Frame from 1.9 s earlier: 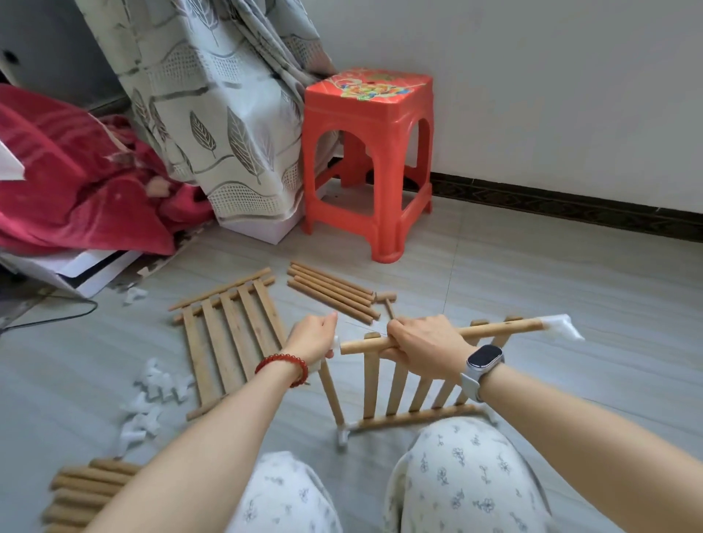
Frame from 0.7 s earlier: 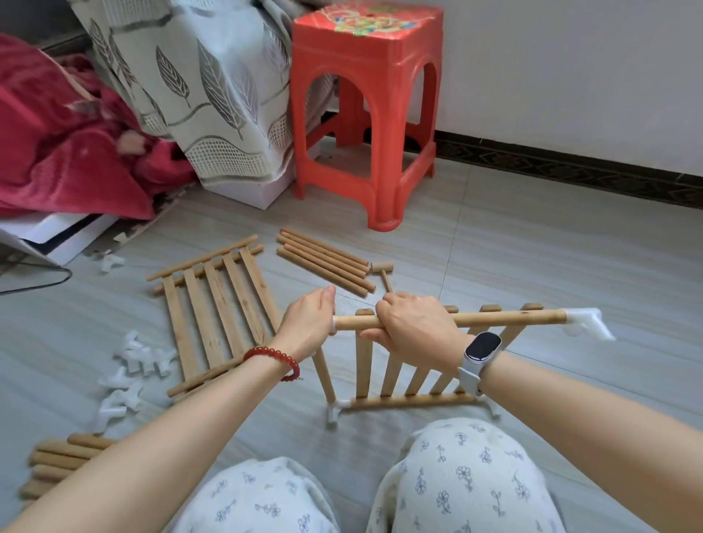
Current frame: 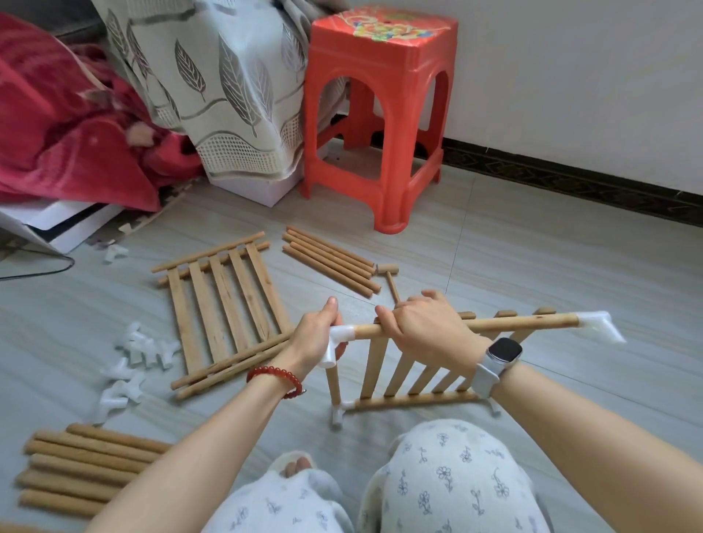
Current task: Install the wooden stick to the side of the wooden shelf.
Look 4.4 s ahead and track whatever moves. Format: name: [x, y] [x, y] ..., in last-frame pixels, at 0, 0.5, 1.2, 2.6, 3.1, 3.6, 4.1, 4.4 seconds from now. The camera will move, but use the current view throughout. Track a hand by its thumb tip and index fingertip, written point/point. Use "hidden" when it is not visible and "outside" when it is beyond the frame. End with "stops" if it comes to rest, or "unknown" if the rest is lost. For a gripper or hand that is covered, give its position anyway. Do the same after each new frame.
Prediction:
slatted wooden shelf with white connectors: [428, 369] [425, 372] [429, 347] [388, 365] [396, 345] [422, 305] [419, 330] [425, 335]
wooden stick: [327, 271] [327, 271] [327, 271] [385, 239] [474, 227] [462, 130] [418, 177] [404, 176]
white plastic corner connector: [491, 402] [484, 403] hidden [475, 396] [520, 357] [586, 298] [597, 348] [586, 335]
left hand: [332, 294]/[341, 337] [341, 296]/[341, 339] [361, 272]/[353, 291] [359, 308]/[348, 305] [373, 282]/[383, 274] [352, 240]/[371, 253] [372, 238]/[377, 241] [346, 244]/[350, 250]
right hand: [374, 303]/[392, 333] [381, 299]/[404, 331] [380, 268]/[384, 279] [402, 283]/[407, 289] [455, 266]/[449, 270] [426, 193]/[419, 202] [406, 236]/[402, 227] [420, 233]/[417, 228]

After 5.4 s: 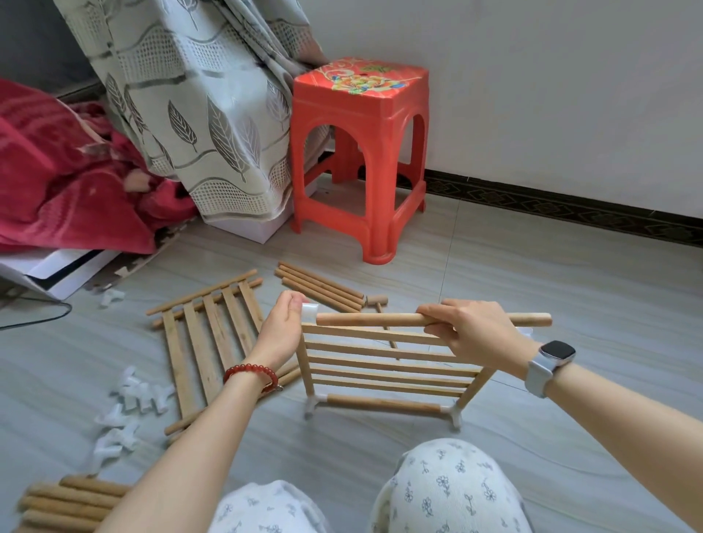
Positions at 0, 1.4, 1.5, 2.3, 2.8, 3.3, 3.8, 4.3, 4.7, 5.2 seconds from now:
slatted wooden shelf with white connectors: [390, 365] [372, 351] [372, 348] [378, 337] [383, 341] [386, 350] [385, 355] [379, 353] [379, 356] [385, 360]
wooden stick: [431, 320] [416, 315] [413, 310] [394, 295] [390, 296] [388, 306] [388, 325] [383, 314] [387, 324] [381, 319]
white plastic corner connector: [525, 330] [496, 308] [492, 299] [496, 295] [482, 298] [482, 313] [491, 331] [488, 327] [498, 343] [532, 275]
left hand: [296, 292]/[309, 302] [292, 303]/[309, 306] [290, 301]/[307, 306] [286, 281]/[300, 285] [416, 293]/[400, 290] [411, 317]/[409, 300] [417, 314]/[419, 319] [421, 311]/[417, 313] [424, 321]/[418, 324] [433, 322]/[423, 320]
right hand: [423, 319]/[409, 308] [391, 316]/[397, 314] [389, 313]/[397, 313] [413, 305]/[408, 276] [476, 305]/[483, 297] [478, 310]/[492, 306] [503, 320]/[502, 315] [485, 325]/[491, 316] [494, 343]/[495, 325] [520, 272]/[532, 269]

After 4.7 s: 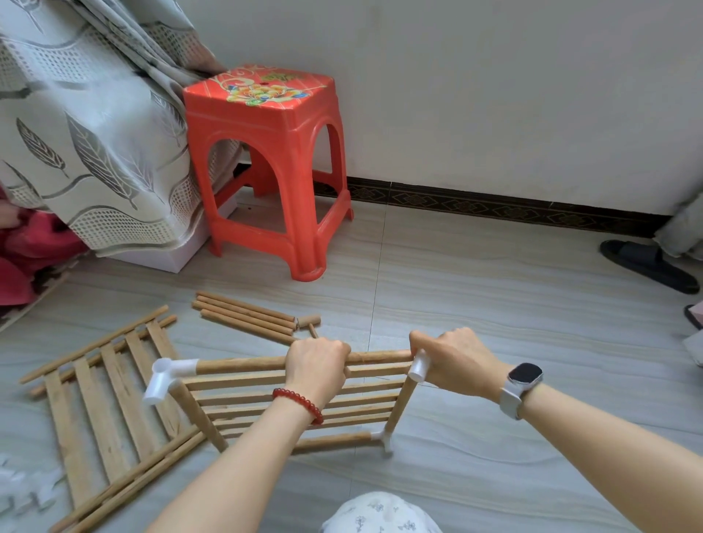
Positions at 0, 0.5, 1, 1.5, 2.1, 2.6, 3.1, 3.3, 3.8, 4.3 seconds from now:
slatted wooden shelf with white connectors: [297, 401] [297, 399] [296, 398] [295, 389] [270, 380] [336, 404] [351, 424] [354, 425] [354, 425] [356, 396]
wooden stick: [305, 362] [295, 357] [299, 361] [276, 353] [110, 424] [197, 447] [212, 462] [215, 465] [219, 461] [229, 428]
white plastic corner connector: [420, 366] [439, 290] [426, 339] [402, 313] [260, 294] [209, 383] [230, 402] [238, 404] [243, 401] [240, 340]
left hand: [344, 352]/[340, 354] [354, 352]/[344, 350] [368, 354]/[357, 352] [351, 328]/[342, 331] [235, 266]/[249, 300] [178, 368]/[197, 392] [194, 386]/[210, 369] [199, 391]/[217, 368] [208, 383]/[227, 364] [241, 330]/[237, 325]
right hand: [416, 365]/[415, 347] [432, 290]/[443, 284] [432, 347]/[428, 333] [404, 331]/[393, 316] [298, 320]/[288, 303] [242, 388]/[230, 374] [231, 416]/[244, 395] [236, 417]/[243, 394] [246, 410]/[248, 383] [271, 331]/[272, 320]

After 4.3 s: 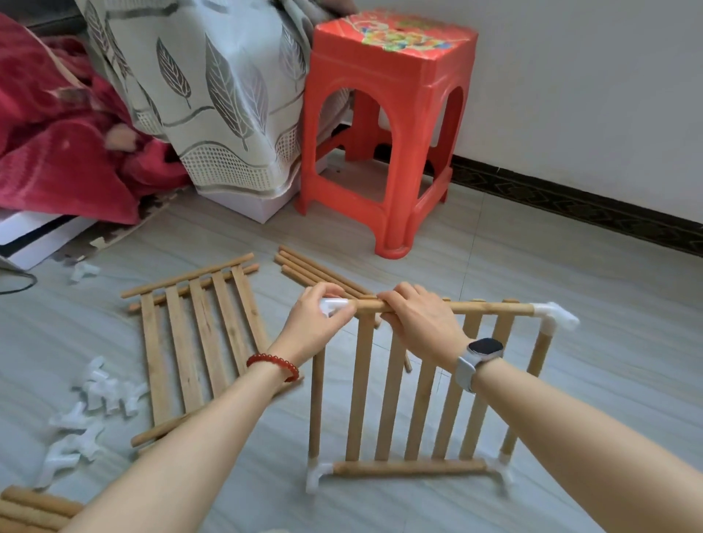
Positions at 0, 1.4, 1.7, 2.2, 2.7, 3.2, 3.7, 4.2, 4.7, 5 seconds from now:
slatted wooden shelf with white connectors: [423, 390] [398, 428] [406, 426] [419, 444] [413, 410] [407, 404] stops
wooden stick: [316, 396] [333, 427] [333, 422] [326, 434] [330, 398] [328, 393] stops
white plastic corner connector: [334, 307] [344, 349] [342, 349] [342, 340] [343, 318] stops
wooden stick: hidden hidden hidden hidden hidden hidden outside outside [227, 345] [441, 339]
wooden stick: hidden hidden hidden hidden hidden hidden outside outside [195, 354] [340, 310]
wooden stick: hidden hidden hidden hidden hidden hidden outside outside [203, 366] [351, 327]
left hand: [351, 298]/[345, 292] [341, 354]/[342, 338] [343, 356]/[340, 337] [350, 417]/[345, 389] [344, 376]/[346, 354] [143, 438]/[149, 433] [101, 524]/outside outside [215, 394]/[211, 379] [355, 347]/[356, 345]
right hand: [379, 307]/[378, 294] [411, 314]/[408, 308] [408, 322]/[406, 314] [390, 427]/[400, 402] [388, 379]/[389, 364] [222, 429]/[222, 437] [175, 501]/[174, 492] [186, 484]/[186, 479] [205, 326]/[212, 337] [426, 327]/[426, 345]

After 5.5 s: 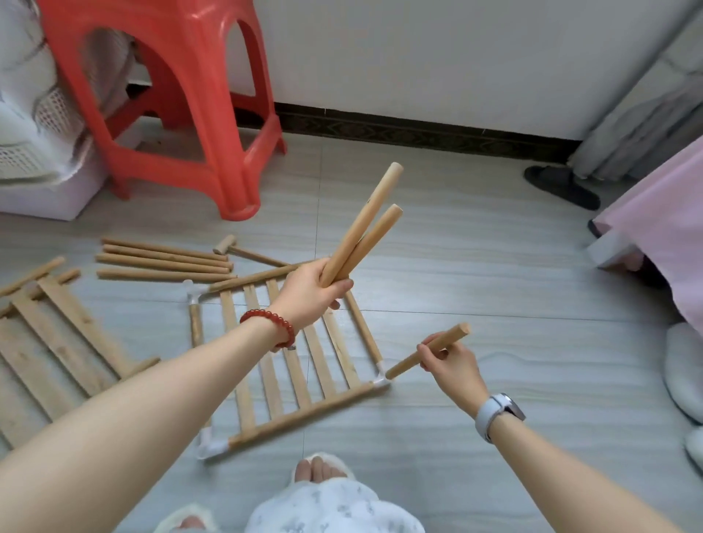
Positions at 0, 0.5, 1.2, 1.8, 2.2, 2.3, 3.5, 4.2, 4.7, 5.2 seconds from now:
wooden stick: [427, 351] [421, 354] [404, 372] stops
wooden stick: [354, 236] [368, 226] [320, 217] [171, 230] [138, 252] [143, 271] [168, 247] [159, 243] [170, 242] [176, 251]
wooden stick: [357, 255] [369, 245] [312, 267] [283, 255] [264, 255] [267, 255] [264, 257] [298, 221] [351, 217] [356, 229]
left hand: [349, 281]/[347, 281] [367, 268]/[364, 267] [331, 258]/[329, 262] [181, 234]/[187, 253] [175, 258]/[173, 262] [175, 265]/[174, 266] [181, 262]/[177, 265] [162, 228]/[161, 233] [173, 228]/[172, 233] [180, 239]/[180, 242]
right hand: [420, 347]/[420, 352] [418, 355]/[413, 353] [359, 289]/[351, 293] [283, 210]/[283, 216] [246, 234]/[253, 237] [251, 232]/[257, 234] [249, 234]/[255, 234] [286, 200]/[288, 204] [341, 198]/[345, 199] [348, 212]/[349, 214]

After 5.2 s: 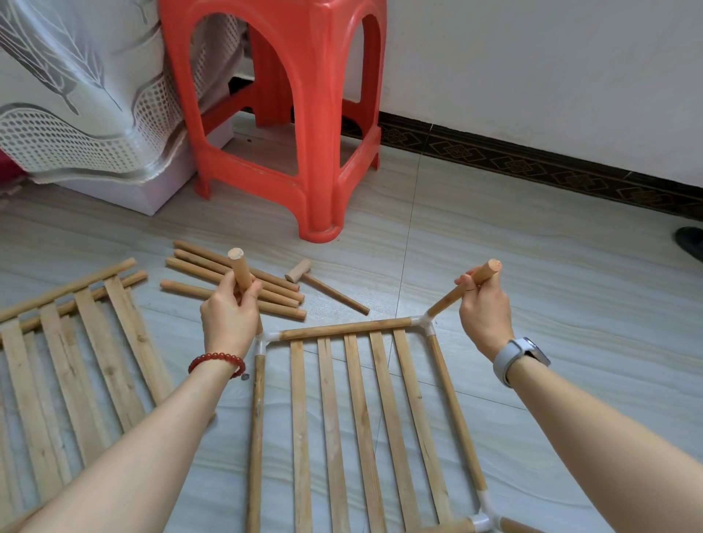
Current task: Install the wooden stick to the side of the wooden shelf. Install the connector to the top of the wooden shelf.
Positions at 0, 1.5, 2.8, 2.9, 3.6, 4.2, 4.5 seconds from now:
left hand: [255, 280]/[254, 282] [72, 417]/[54, 385] outside outside outside outside outside
right hand: [466, 276]/[466, 277] [214, 383]/[218, 392] outside outside outside outside outside

